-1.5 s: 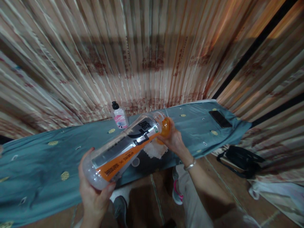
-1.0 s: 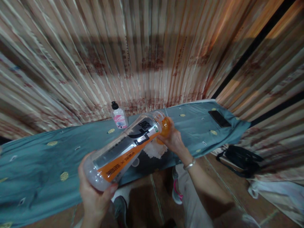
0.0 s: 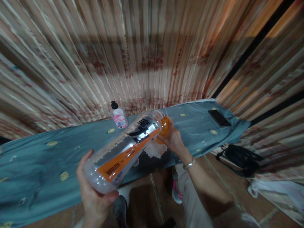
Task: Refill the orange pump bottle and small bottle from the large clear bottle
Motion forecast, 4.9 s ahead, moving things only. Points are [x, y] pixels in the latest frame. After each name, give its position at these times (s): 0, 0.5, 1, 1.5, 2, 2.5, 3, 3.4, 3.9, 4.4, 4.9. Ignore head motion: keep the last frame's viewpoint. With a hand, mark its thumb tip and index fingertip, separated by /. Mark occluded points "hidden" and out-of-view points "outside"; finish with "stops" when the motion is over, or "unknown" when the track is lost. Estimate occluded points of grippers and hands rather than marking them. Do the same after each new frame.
left hand: [117, 190]/[90, 153] [125, 182]/[92, 151] [123, 176]/[90, 153] [119, 179]/[89, 153] [117, 179]/[90, 155] [119, 179]/[92, 155] [116, 175]/[93, 154] [116, 176]/[91, 154] [120, 175]/[89, 151] [120, 174]/[89, 150] [122, 176]/[89, 150]

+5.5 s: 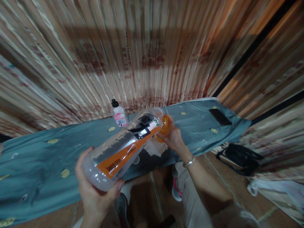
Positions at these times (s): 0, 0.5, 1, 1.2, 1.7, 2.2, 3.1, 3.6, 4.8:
large clear bottle with orange label: [122, 148] [127, 144] [130, 141] [133, 139] [138, 136] [144, 135] [150, 131] [155, 130] hidden
orange pump bottle body: [164, 127] [163, 127] [164, 127] [164, 126] [164, 125] [166, 124] [167, 125] [170, 123] [166, 126]
right hand: [156, 131]/[165, 114] [155, 131]/[165, 114] [155, 130]/[165, 114] [156, 129]/[166, 114] [157, 128]/[168, 114] [159, 127]/[171, 113] [158, 130]/[172, 113] [161, 129]/[174, 112] [157, 130]/[172, 114]

